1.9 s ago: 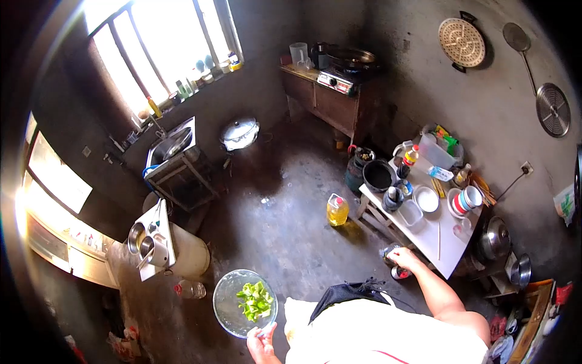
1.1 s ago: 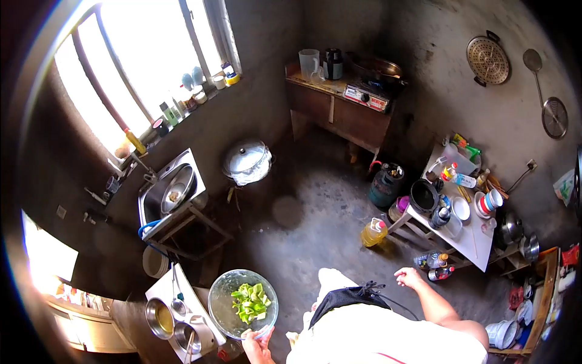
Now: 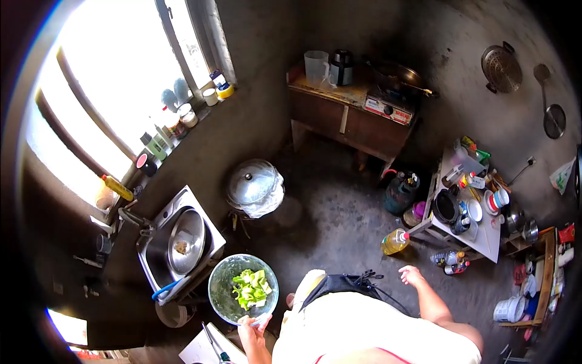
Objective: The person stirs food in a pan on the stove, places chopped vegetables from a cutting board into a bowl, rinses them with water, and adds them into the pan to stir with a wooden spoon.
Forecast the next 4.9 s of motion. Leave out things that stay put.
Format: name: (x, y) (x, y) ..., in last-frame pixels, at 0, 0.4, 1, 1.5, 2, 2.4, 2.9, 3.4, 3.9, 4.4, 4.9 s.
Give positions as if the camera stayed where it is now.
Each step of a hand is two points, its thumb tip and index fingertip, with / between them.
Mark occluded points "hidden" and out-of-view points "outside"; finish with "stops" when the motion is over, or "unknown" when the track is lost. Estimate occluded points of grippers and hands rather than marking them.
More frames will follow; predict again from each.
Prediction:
clear glass bowl: (243, 289) (239, 274) (233, 277) (226, 291) (217, 304) (207, 312) (200, 313) (202, 308) stops
chopped green peppers: (251, 288) (247, 274) (241, 276) (235, 290) (225, 303) (215, 311) (209, 312) stops
left hand: (250, 320)/(247, 317) (242, 305)/(238, 302) (237, 307)/(234, 303) (236, 321)/(234, 317) (229, 332)/(226, 329) (220, 338)/(221, 334) (213, 339)/(214, 334) (213, 335)/(214, 330) stops
right hand: (404, 272)/(399, 271) (401, 292)/(397, 286) (396, 282)/(395, 278) (395, 269)/(393, 272) (394, 273)/(388, 272) (381, 277)/(376, 274) (378, 279)/(373, 280) (379, 283)/(376, 284) (375, 283)/(377, 286) (373, 285)/(375, 286) (371, 286)/(373, 287)

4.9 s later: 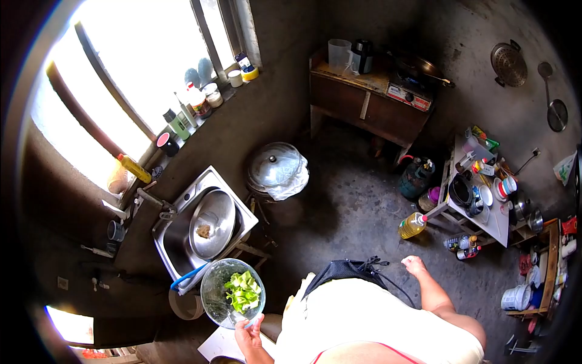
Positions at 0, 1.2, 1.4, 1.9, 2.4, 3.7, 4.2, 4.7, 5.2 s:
clear glass bowl: (233, 293) (222, 303) (219, 304) (217, 311) (207, 321) (130, 294) (127, 290) (129, 290) (131, 292)
chopped green peppers: (243, 291) (231, 300) (227, 300) (224, 304) (213, 314) (133, 295) (129, 291) (133, 291) (135, 293)
left hand: (245, 321)/(246, 318) (238, 330)/(238, 326) (237, 329)/(236, 324) (240, 331)/(237, 326) (231, 336)/(231, 331) (139, 304)/(139, 303) (134, 300)/(134, 297) (136, 301)/(137, 297) (138, 303)/(139, 301)
right hand: (402, 261)/(403, 262) (392, 246)/(393, 249) (384, 226)/(384, 228) (370, 197)/(363, 195) (352, 182)/(347, 173) (95, 291)/(95, 274) (101, 278)/(99, 273) (101, 272)/(98, 276) (100, 277)/(95, 279)

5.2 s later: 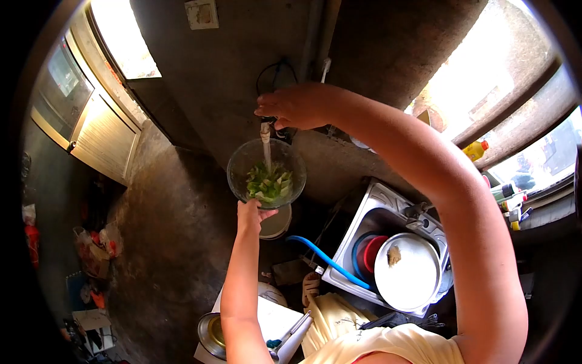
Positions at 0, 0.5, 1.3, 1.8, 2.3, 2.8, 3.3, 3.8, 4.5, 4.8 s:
clear glass bowl: (266, 173) (271, 179) (399, 304) (455, 355) (455, 363) (460, 356) outside (465, 363) (468, 350) (469, 348)
chopped green peppers: (269, 184) (273, 185) (399, 307) (454, 357) outside (457, 358) outside outside (464, 353) (465, 351)
small white tap handle: (266, 117) (289, 137) (342, 185) hidden hidden hidden hidden hidden hidden hidden
left hand: (258, 202)/(256, 193) (259, 210)/(259, 203) (370, 328)/(369, 314) (441, 360)/(441, 350) (452, 360)/(449, 356) (459, 356)/(456, 353) outside outside/(461, 360) (462, 358)/(462, 349) (462, 357)/(462, 347)
right hand: (277, 122)/(259, 104) (237, 129)/(253, 110) (427, 316)/(424, 295) outside/(458, 358) outside outside outside outside outside outside

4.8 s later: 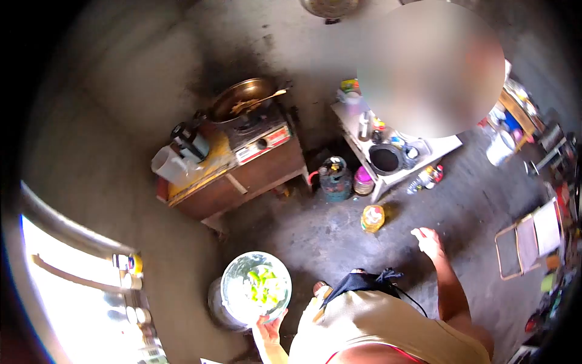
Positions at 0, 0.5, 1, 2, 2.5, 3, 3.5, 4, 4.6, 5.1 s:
clear glass bowl: (256, 288) (249, 287) (231, 281) (239, 237) (231, 248) (230, 245) (227, 242) (224, 225) (230, 216) (228, 224)
long-handled wooden spoon: (265, 99) (265, 99) (265, 99) (253, 81) (245, 91) (248, 94) (243, 97) (239, 94) (230, 173) (241, 198)
chopped green peppers: (264, 286) (256, 285) (237, 278) (243, 234) (235, 245) (234, 243) (230, 240) (226, 225) (231, 218) (236, 230)
browned food strips: (244, 106) (244, 106) (244, 106) (244, 106) (237, 110) (235, 108) (235, 113) (231, 113) (236, 112) (236, 112)
left hand: (268, 319)/(262, 302) (262, 316)/(259, 300) (242, 307)/(243, 293) (255, 258)/(253, 257) (247, 268)/(245, 264) (244, 267)/(241, 265) (241, 263)/(240, 259) (236, 246)/(233, 243) (237, 238)/(234, 235) (236, 245)/(234, 239)
right hand: (414, 232)/(415, 234) (398, 211)/(401, 211) (340, 161)/(338, 148) (269, 78)/(274, 77) (266, 76)/(268, 75) (266, 84)/(271, 83) (261, 90)/(264, 93) (261, 80)/(264, 79) (264, 144)/(256, 142) (272, 171)/(264, 170)

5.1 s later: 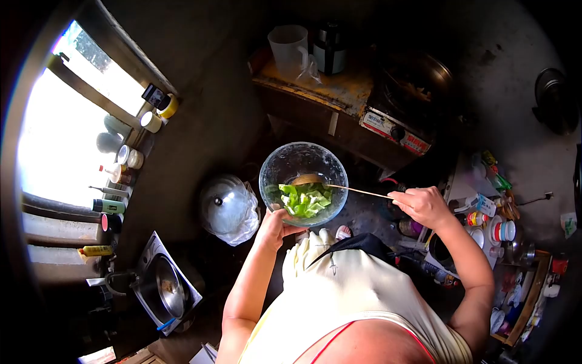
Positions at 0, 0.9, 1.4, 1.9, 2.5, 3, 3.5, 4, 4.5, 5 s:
clear glass bowl: (303, 184) (300, 183) (300, 180) (302, 176) (308, 161) (316, 156) (306, 167) (300, 170) (305, 170) (320, 168)
long-handled wooden spoon: (346, 188) (329, 206) (327, 201) (337, 186) (359, 174) (443, 109) (452, 103) (451, 98) (460, 102) (477, 110)
chopped green peppers: (305, 199) (291, 201) (290, 190) (293, 173) (312, 154) (413, 68) (423, 86) (420, 73) (438, 97) (457, 100)
browned food strips: (416, 91) (416, 91) (416, 91) (416, 91) (416, 91) hidden hidden hidden (447, 84) (437, 85)
left hand: (291, 216)/(293, 201) (290, 209)/(292, 202) (290, 207)/(294, 201) (294, 208)/(295, 200) (299, 195)/(301, 187) (302, 188)/(308, 183) (297, 202)/(296, 194) (291, 207)/(290, 199) (292, 204)/(296, 201) (311, 192)/(314, 190)
right hand: (399, 205)/(395, 195) (377, 221)/(372, 221) (375, 215)/(366, 219) (390, 204)/(380, 210) (413, 199)/(400, 204) (476, 153)/(464, 152) (484, 134)/(483, 127) (469, 117)/(470, 112) (470, 128)/(465, 128) (473, 131)/(470, 134)

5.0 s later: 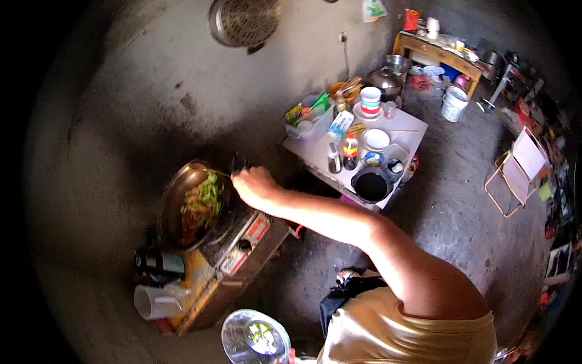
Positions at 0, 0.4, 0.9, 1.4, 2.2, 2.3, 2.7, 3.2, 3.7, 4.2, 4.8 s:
clear glass bowl: (256, 340) (255, 329) (254, 338) (255, 345) (255, 347) (256, 347) (258, 343) (261, 345) (261, 353) (263, 356) (267, 354)
long-handled wooden spoon: (218, 174) (207, 215) (192, 199) (197, 218) (206, 188) (206, 203) (189, 202) (255, 327) (272, 335) (279, 340) (277, 345)
chopped green peppers: (209, 192) (198, 223) (207, 213) (184, 240) (200, 210) (201, 218) stops
browned food strips: (195, 209) (194, 200) (185, 220) (172, 242) (191, 219) (190, 221) stops
left hand: (274, 355)/(275, 347) (270, 347)/(271, 341) (276, 359)/(277, 352) (280, 363)/(276, 360) outside/(277, 361) outside/(278, 362) (284, 361)/(277, 357) (285, 362)/(279, 358) outside/(280, 362) outside/(281, 363) outside/(282, 361)
right hand: (239, 184)/(243, 186) (234, 212)/(239, 212) (211, 193)/(212, 191) (217, 181)/(210, 178) (224, 175)/(224, 172) (224, 186)/(223, 182) (239, 190)/(234, 183) (274, 291)/(265, 296) (288, 300)/(279, 304) (290, 308)/(286, 308) (290, 313)/(294, 316)

